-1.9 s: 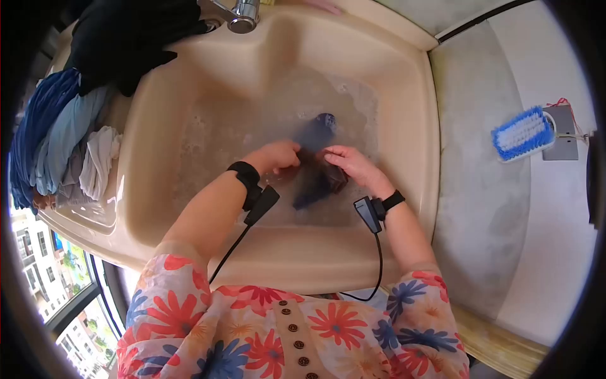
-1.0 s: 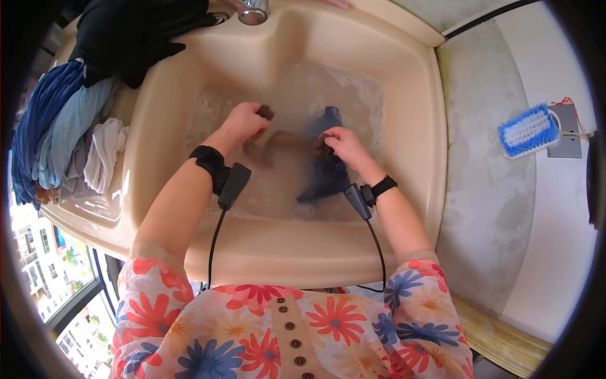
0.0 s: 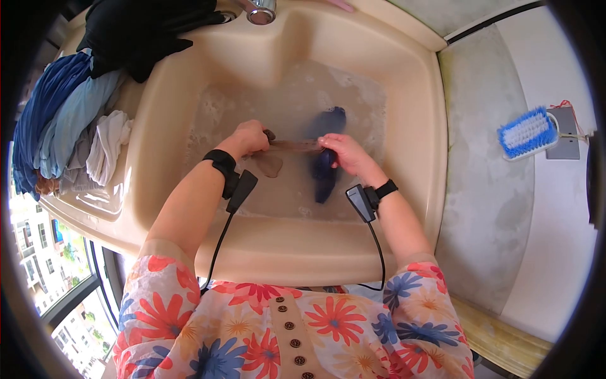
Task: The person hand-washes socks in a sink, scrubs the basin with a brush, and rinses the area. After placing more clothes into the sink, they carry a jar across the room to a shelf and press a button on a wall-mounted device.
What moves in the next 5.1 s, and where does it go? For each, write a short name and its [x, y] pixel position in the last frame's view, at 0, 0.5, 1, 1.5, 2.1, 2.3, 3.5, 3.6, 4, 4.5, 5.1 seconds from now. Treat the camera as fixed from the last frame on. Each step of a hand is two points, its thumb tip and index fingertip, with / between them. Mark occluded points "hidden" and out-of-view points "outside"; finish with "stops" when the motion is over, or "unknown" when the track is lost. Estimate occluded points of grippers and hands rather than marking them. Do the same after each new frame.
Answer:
brown sheer socks: [284, 147] [280, 145] [267, 147] [248, 143] [229, 122] [228, 118] [223, 124] [216, 122] [205, 120] [207, 130] [213, 150]
navy blue sock: [324, 173] [325, 171] [310, 178] [311, 178] [282, 169] [280, 170] [243, 151] [245, 147] [261, 133] [249, 138] [236, 124]
left hand: [265, 149]/[265, 141] [261, 145]/[263, 139] [255, 143]/[256, 136] [244, 135]/[244, 125] [234, 106]/[238, 99] [227, 100]/[233, 93] [226, 114]/[233, 104] [216, 107]/[222, 103] [202, 97]/[210, 94] [213, 109]/[221, 103] [229, 123]/[229, 120]
right hand: [319, 142]/[319, 149] [320, 137]/[319, 141] [288, 162]/[286, 164] [295, 153]/[298, 154] [265, 132]/[265, 137] [252, 136]/[257, 138] [247, 99]/[240, 104] [260, 93]/[252, 93] [267, 166]/[272, 156] [266, 130]/[256, 132] [271, 129]/[270, 128]

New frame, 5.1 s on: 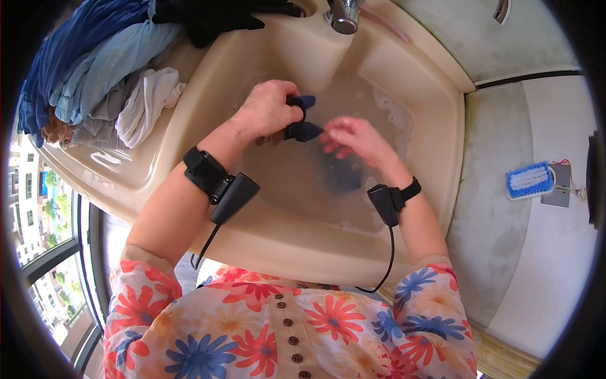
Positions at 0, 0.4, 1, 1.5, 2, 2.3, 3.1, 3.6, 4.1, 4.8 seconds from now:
brown sheer socks: [271, 138] [274, 133] [284, 145] [292, 154] [318, 151] [312, 144] [289, 123] [303, 127] [315, 144] [293, 145]
navy blue sock: [301, 119] [299, 115] [308, 122] [307, 132] [307, 139] hidden hidden [297, 109] [303, 126] [282, 119]
navy blue sock: [341, 173] [342, 155] [346, 153] [324, 149] [332, 135] [278, 105] [309, 99] [327, 131] [359, 141] hidden
left hand: [297, 116]/[293, 113] [294, 109]/[291, 104] [313, 131]/[317, 123] [320, 129]/[320, 129] [311, 113]/[304, 119] [279, 95]/[284, 105] [291, 98]/[293, 108] [277, 95]/[278, 86] [298, 109]/[300, 103] [303, 93]/[306, 105]
right hand: [332, 132]/[326, 130] [339, 198]/[338, 192] [367, 136]/[359, 128] [307, 138]/[313, 117] [320, 120]/[324, 123] [266, 96]/[278, 98] [289, 95]/[291, 102] [327, 134]/[333, 129] [331, 156]/[328, 147] [287, 156]/[287, 142]

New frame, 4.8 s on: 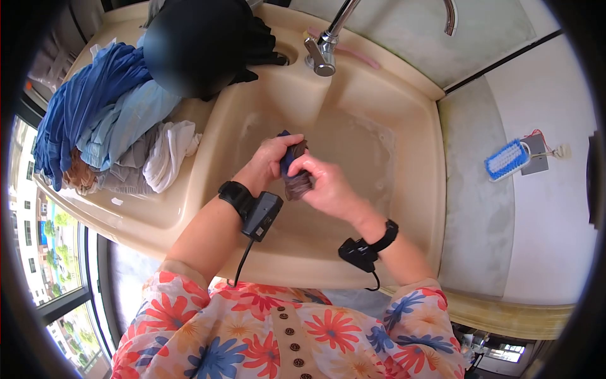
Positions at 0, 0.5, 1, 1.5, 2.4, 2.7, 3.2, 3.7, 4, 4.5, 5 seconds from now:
brown sheer socks: [298, 176] [318, 160] [312, 169] hidden hidden [297, 168] [298, 165] [299, 167] [298, 173] [298, 176] [298, 178]
navy blue sock: [286, 156] [305, 145] [303, 145] [301, 146] [299, 150] [299, 152] [301, 150] [302, 150] [300, 157] [295, 166] [300, 169]
round metal drain stopper: hidden hidden hidden hidden hidden hidden hidden hidden [319, 148] [277, 41] [277, 41]
left hand: [299, 132]/[302, 142] [323, 166]/[326, 159] [327, 168]/[327, 157] [309, 163]/[303, 147] [306, 188]/[311, 166] [296, 165]/[293, 147] [295, 162]/[290, 150] [298, 164]/[291, 152] [292, 172]/[287, 163] [278, 182]/[277, 177] [285, 184]/[282, 180]
right hand: [297, 184]/[296, 173] [328, 161]/[317, 146] [312, 123]/[311, 133] [305, 128]/[301, 128] [302, 191]/[301, 179] [327, 176]/[323, 168] [318, 175]/[316, 170] [320, 171]/[321, 168] [322, 147]/[324, 141] [273, 45]/[278, 37] [273, 55]/[280, 40]

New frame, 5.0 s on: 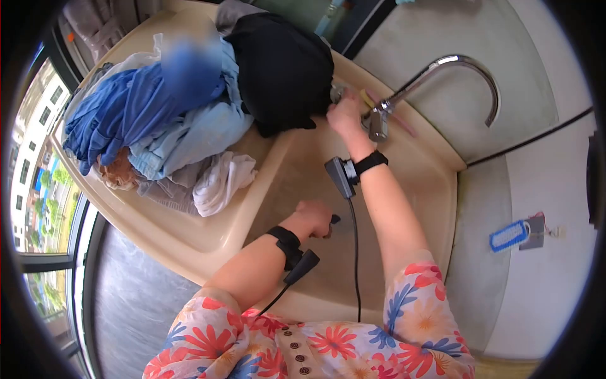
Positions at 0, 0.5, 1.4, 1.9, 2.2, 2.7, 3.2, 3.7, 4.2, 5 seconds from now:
brown sheer socks: [330, 228] [330, 230] [219, 230] [215, 243] stops
navy blue sock: [334, 220] [337, 219] [209, 218] [204, 227] stops
left hand: [319, 232]/[316, 226] [317, 235]/[321, 227] [215, 239]/[212, 210] [360, 238]/[353, 215] [392, 212]/[391, 220] [385, 212]/[384, 221] [398, 229]/[394, 238] [394, 230]/[389, 234] [403, 233]/[397, 239] [405, 228]/[405, 234]
right hand: [333, 108]/[342, 93] [373, 251]/[372, 241] [371, 248]/[371, 244] [353, 233]/[348, 232] [382, 211]/[377, 214] [352, 207]/[353, 196] [381, 234]/[377, 221] [384, 232]/[383, 219] [388, 241]/[393, 220] [393, 241]/[393, 234]

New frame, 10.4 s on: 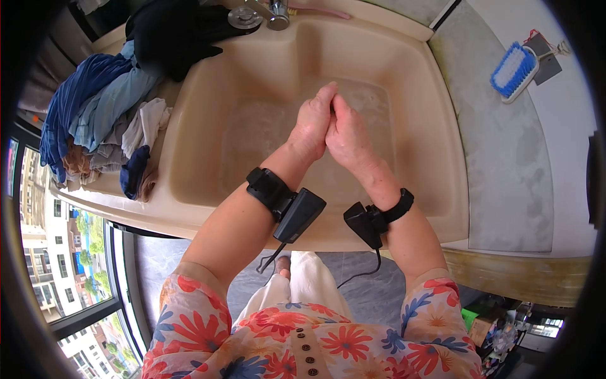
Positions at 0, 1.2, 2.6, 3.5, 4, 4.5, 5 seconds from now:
left hand: [334, 82]/[341, 98] [333, 82]/[341, 99] [333, 83]/[341, 98] [299, 75]/[297, 76] [286, 70]/[288, 72] [291, 72]/[293, 74] [294, 75]/[297, 78]

